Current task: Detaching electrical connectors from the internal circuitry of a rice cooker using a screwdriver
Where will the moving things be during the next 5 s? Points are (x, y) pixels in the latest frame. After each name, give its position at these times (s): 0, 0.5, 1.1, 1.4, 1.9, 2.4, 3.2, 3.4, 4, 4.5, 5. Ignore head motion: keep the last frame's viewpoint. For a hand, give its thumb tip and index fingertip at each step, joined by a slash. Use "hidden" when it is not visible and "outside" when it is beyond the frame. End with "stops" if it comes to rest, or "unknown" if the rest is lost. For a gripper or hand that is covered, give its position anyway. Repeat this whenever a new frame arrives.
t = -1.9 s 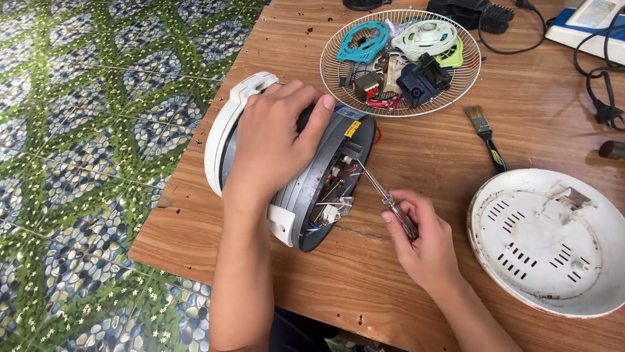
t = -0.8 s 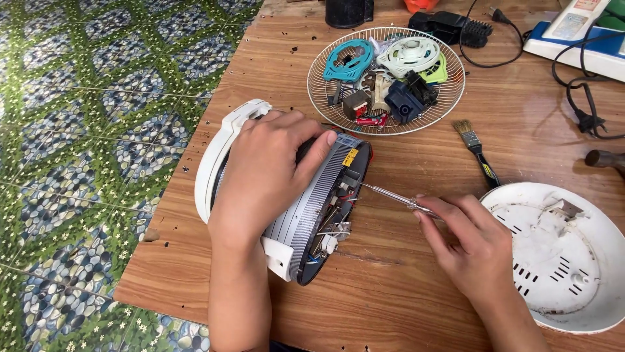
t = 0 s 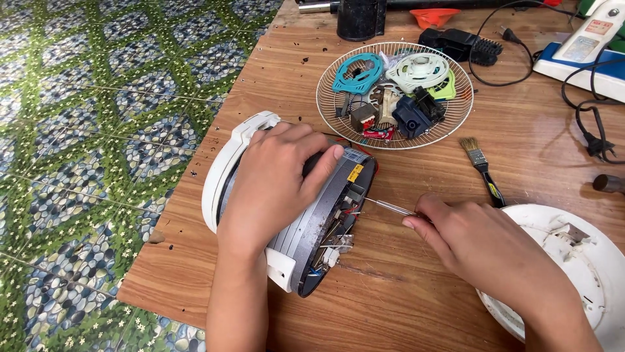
grey and white rice cooker: (289, 204) (288, 204) (292, 204) (293, 200) (295, 200) (298, 199) stops
clear-handled screwdriver: (416, 215) (405, 212) (409, 210) (410, 209) (404, 209) (405, 209) (391, 241) (369, 251) (365, 248) stops
right hand: (411, 223)/(428, 229) (394, 211)/(416, 209) (405, 214)/(414, 209) (406, 214)/(413, 209) (400, 211)/(413, 218) (398, 211)/(407, 209) (391, 249)/(395, 246) (364, 258)/(363, 251) stops

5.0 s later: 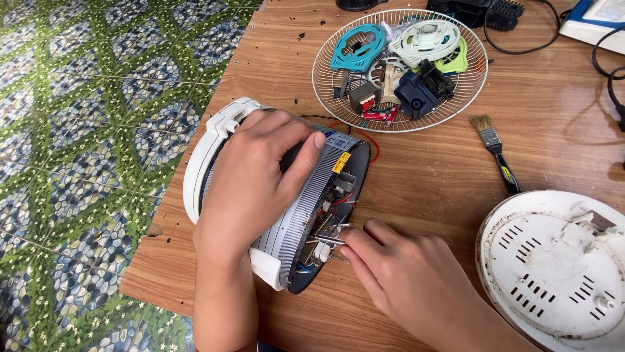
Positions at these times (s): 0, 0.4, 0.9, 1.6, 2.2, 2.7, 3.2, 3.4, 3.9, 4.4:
grey and white rice cooker: (276, 196) (273, 198) (258, 209) (260, 206) (264, 203) (263, 206) (265, 211) stops
clear-handled screwdriver: (355, 245) (350, 247) (350, 249) (359, 249) (356, 251) (356, 248) (353, 252) (351, 253) (347, 254) (344, 261)
left hand: (320, 137)/(312, 148) (330, 142)/(313, 138) (319, 146)/(298, 149) (319, 145)/(305, 142) (324, 146)/(303, 146) (323, 139)/(304, 140) (314, 143)/(302, 146) (315, 140)/(299, 146) (315, 138)/(309, 145) (316, 141)/(307, 149)
right hand: (351, 253)/(353, 243) (341, 250)/(344, 256) (343, 244)/(354, 271) (357, 256)/(350, 259) (354, 246)/(379, 282) (348, 255)/(376, 265) (347, 260)/(378, 257) (342, 253)/(371, 260) (341, 257)/(368, 276) (341, 255)/(378, 303)

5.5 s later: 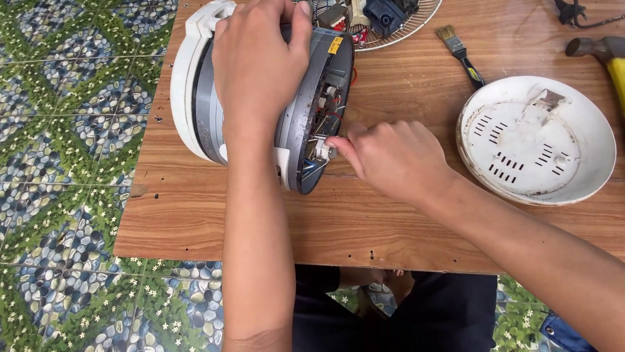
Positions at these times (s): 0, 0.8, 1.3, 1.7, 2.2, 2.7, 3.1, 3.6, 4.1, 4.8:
clear-handled screwdriver: (342, 146) (346, 139) (339, 143) (345, 138) (342, 144) (341, 138) (346, 141) (344, 143) (360, 137) (360, 170)
right hand: (334, 140)/(369, 151) (342, 140)/(362, 137) (332, 139)/(357, 149) (329, 134)/(362, 139) (328, 141)/(354, 170) (331, 140)/(353, 141) (340, 139)/(347, 151) (340, 143)/(353, 167) (364, 135)/(378, 146) (370, 182)/(370, 187)

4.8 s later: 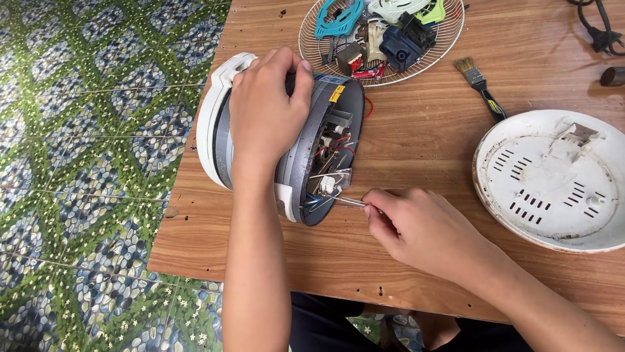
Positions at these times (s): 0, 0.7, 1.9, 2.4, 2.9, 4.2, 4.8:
clear-handled screwdriver: (364, 204) (367, 200) (381, 195) (380, 193) (376, 196) (365, 197) (364, 197)
right hand: (373, 216)/(375, 220) (358, 202)/(391, 206) (364, 195)/(395, 208) (363, 192)/(401, 198) (363, 199)/(394, 210) (361, 199)/(370, 204) (360, 198)/(378, 204)

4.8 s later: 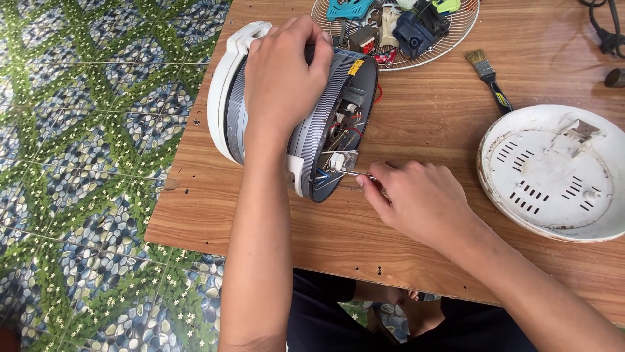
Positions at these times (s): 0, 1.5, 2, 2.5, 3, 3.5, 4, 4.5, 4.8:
grey and white rice cooker: (292, 112) (291, 114) (289, 112) (287, 113) (292, 113) (303, 110) (309, 106) stops
clear-handled screwdriver: (370, 177) (369, 178) (365, 180) (360, 181) (394, 171) (378, 162) (367, 192) (370, 158) (368, 159)
small white wired switch plate: (350, 159) (350, 159) (350, 159) (350, 159) (350, 159) (352, 168) (347, 202) (349, 175) (349, 176)
right hand: (367, 177)/(384, 186) (360, 180)/(392, 189) (354, 179)/(380, 207) (350, 179)/(381, 218) (394, 173)/(400, 180) (382, 165)/(387, 171) (366, 198)/(373, 208) (369, 158)/(375, 167) (367, 161)/(368, 167)

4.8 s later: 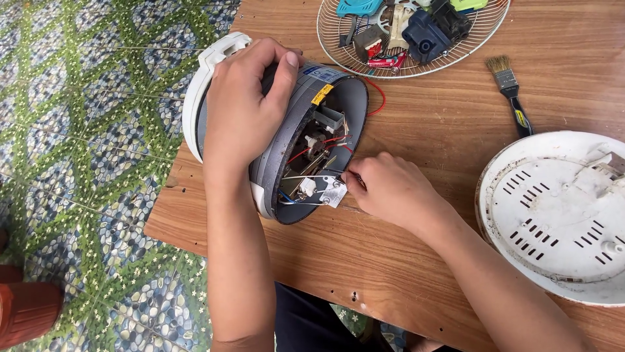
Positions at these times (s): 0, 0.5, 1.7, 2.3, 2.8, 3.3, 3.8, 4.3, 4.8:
left hand: (294, 57)/(294, 68) (308, 59)/(302, 64) (305, 64)/(303, 69) stops
right hand: (353, 179)/(355, 185) (343, 177)/(356, 189) (344, 175)/(362, 188) (344, 175)/(361, 188) (343, 176)/(363, 194) (343, 176)/(366, 197) (341, 180)/(355, 183) (337, 177)/(348, 192) (352, 184)/(349, 185)

